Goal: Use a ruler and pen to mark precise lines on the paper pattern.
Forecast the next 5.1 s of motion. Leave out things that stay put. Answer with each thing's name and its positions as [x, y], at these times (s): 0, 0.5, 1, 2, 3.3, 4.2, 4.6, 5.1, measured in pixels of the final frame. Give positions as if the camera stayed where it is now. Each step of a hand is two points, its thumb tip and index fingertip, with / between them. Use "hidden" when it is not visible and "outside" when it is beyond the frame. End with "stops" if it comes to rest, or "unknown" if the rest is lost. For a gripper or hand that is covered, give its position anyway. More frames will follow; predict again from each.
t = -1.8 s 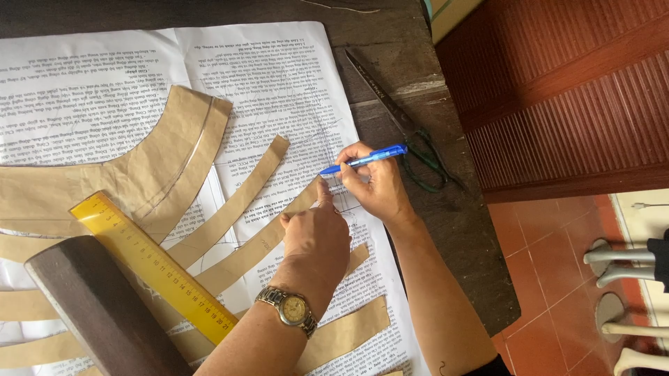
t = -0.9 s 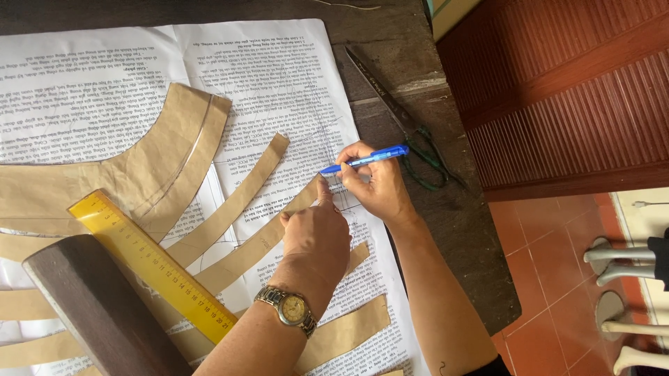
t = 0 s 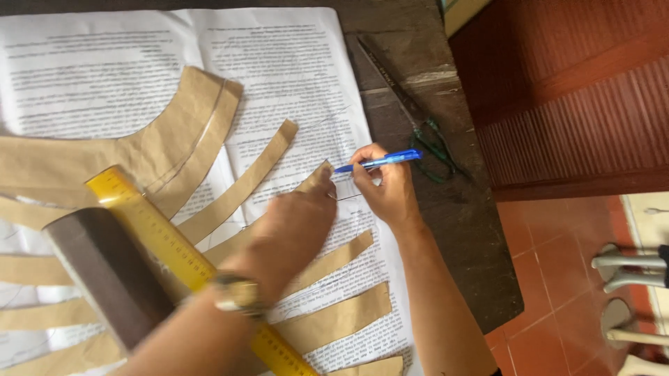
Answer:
blue ballpoint pen: [377, 162] [370, 169] [259, 284] [306, 240] [339, 207] [376, 160] [377, 163] [370, 174]
left hand: [310, 220]/[324, 191] [213, 255]/[234, 248] [225, 258]/[254, 235] [220, 265]/[251, 239] [255, 220]/[281, 206] [283, 211]/[304, 192] [291, 200]/[319, 170] [272, 201]/[307, 189]
right hand: [355, 167]/[351, 164] [348, 174]/[345, 172] [237, 287]/[228, 280] [282, 248]/[276, 243] [318, 214]/[311, 210] [355, 164]/[349, 163] [356, 165]/[351, 165] [349, 180]/[342, 176]

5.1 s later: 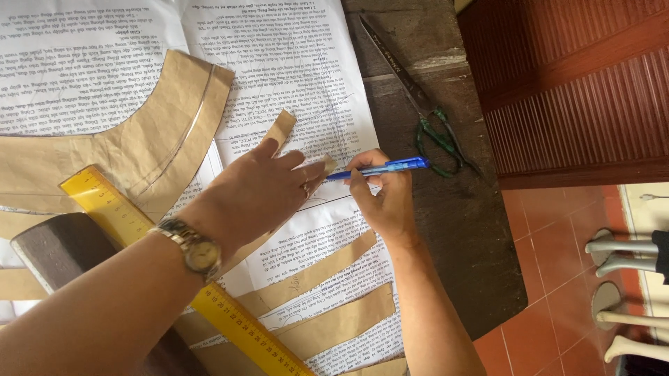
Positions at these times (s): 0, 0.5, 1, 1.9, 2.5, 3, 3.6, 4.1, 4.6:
blue ballpoint pen: [376, 170] [365, 181] [374, 171] [400, 177] [221, 340] [205, 340] [220, 330] [208, 326] [216, 317]
left hand: [270, 201]/[307, 186] [271, 198]/[316, 177] [272, 195]/[320, 176] [289, 192]/[323, 175] [175, 270]/[189, 261] [189, 275]/[186, 257] [197, 284]/[197, 258] [202, 274]/[204, 249] [200, 274]/[206, 254]
right hand: [353, 177]/[346, 173] [343, 187]/[337, 184] [350, 176]/[343, 172] [367, 171]/[366, 173] [193, 336]/[189, 327] [178, 338]/[170, 330] [192, 334]/[184, 326] [181, 334]/[173, 324] [186, 327]/[177, 317]

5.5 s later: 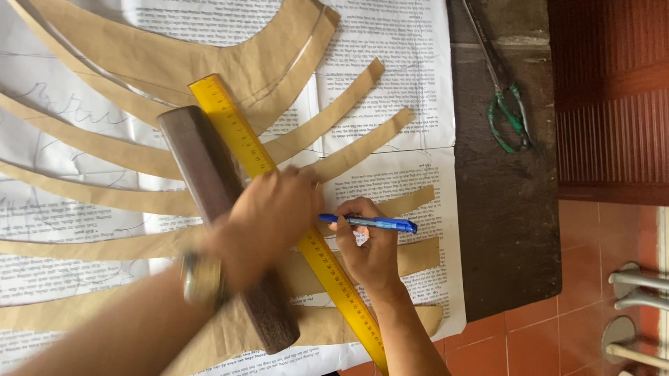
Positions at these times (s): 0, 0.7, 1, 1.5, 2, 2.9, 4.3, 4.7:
blue ballpoint pen: [367, 222] [360, 220] [372, 217] [393, 215] [419, 207] [379, 208] [420, 203] [405, 206]
left hand: [305, 213]/[304, 206] [331, 263]/[323, 225] [335, 262]/[322, 227] [358, 266]/[345, 216] [356, 269]/[337, 222] [364, 280]/[358, 247] [380, 277]/[377, 250] [383, 272]/[375, 236]
right hand: [339, 220]/[336, 216] [336, 221]/[333, 216] [349, 220]/[344, 217] [371, 218]/[366, 212] [394, 209]/[390, 206] [358, 210]/[353, 212] [396, 204]/[390, 208] [386, 209]/[382, 209]

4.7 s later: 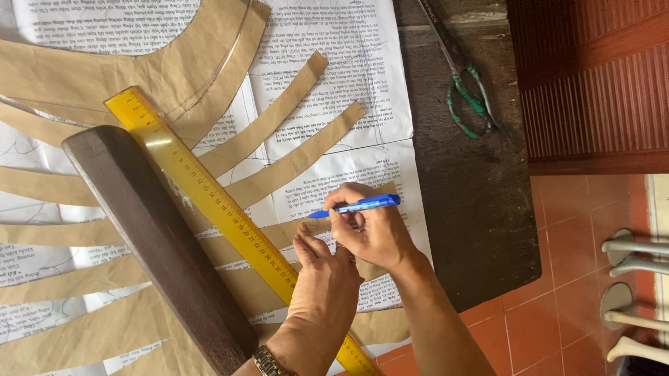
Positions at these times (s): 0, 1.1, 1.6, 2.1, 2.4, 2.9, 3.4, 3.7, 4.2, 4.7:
blue ballpoint pen: [353, 208] [430, 178] [429, 179] [450, 171] [453, 181] [455, 183] [457, 184] [459, 186] [478, 222] [336, 280]
left hand: [348, 276]/[337, 239] [370, 271]/[364, 224] [396, 263]/[388, 224] [407, 252]/[394, 222] [408, 257]/[398, 231] [410, 255]/[401, 230] [401, 255]/[400, 236] [396, 258]/[390, 228] [379, 237]/[385, 203] [273, 251]/[301, 234]
right hand: [332, 213]/[329, 213] [406, 183]/[401, 185] [406, 183]/[401, 183] [428, 173]/[422, 173] [432, 181]/[426, 177] [432, 180]/[427, 181] [436, 181]/[429, 181] [439, 186]/[432, 186] [449, 209]/[445, 204] [315, 274]/[309, 266]

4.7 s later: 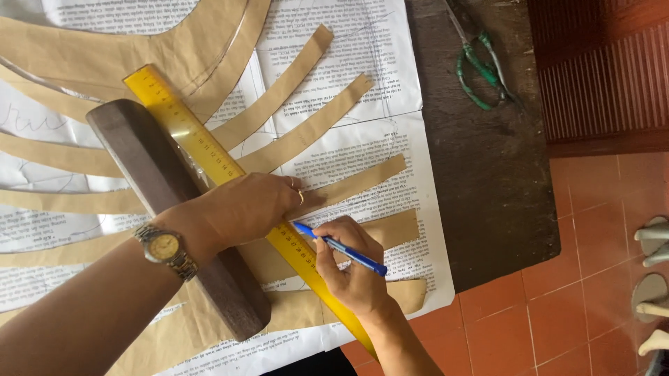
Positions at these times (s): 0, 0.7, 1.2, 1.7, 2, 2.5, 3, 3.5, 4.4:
blue ballpoint pen: [339, 247] [341, 237] [352, 231] [414, 211] [393, 220] [379, 219] [421, 198] [444, 189] [465, 204]
left hand: [280, 224]/[308, 207] [278, 224]/[327, 198] [279, 228]/[324, 199] [307, 211]/[333, 197] [334, 190]/[351, 187] [337, 178]/[374, 173] [346, 174]/[395, 165] [346, 179]/[377, 172] [357, 178]/[374, 166]
right hand: [319, 240]/[313, 233] [321, 234]/[314, 223] [332, 228]/[326, 219] [388, 208]/[384, 204] [373, 214]/[366, 206] [361, 219]/[355, 209] [399, 196]/[395, 188] [426, 183]/[420, 180] [438, 191]/[435, 189]

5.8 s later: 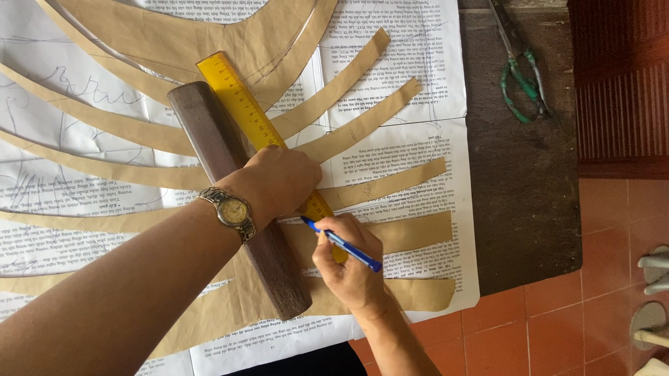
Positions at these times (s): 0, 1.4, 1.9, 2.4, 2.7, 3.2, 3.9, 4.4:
blue ballpoint pen: [341, 243] [394, 233] [409, 230] [377, 280] [426, 270] [500, 169] [410, 239] [344, 250]
yellow ruler: [301, 191] [301, 191] [301, 191] [309, 208] [339, 183] [403, 163] [418, 163] [418, 163]
left hand: [308, 207]/[303, 185] [304, 205]/[300, 188] [306, 218]/[315, 194] [308, 206]/[323, 200] [372, 196]/[362, 197] [296, 173]/[284, 173] [311, 209]/[313, 208] [313, 203]/[319, 208]
right hand: [323, 235]/[317, 225] [366, 229]/[359, 224] [395, 226]/[387, 207] [350, 283]/[366, 263] [422, 268]/[411, 259] [472, 170]/[483, 169] [389, 234]/[379, 222] [329, 249]/[324, 236]

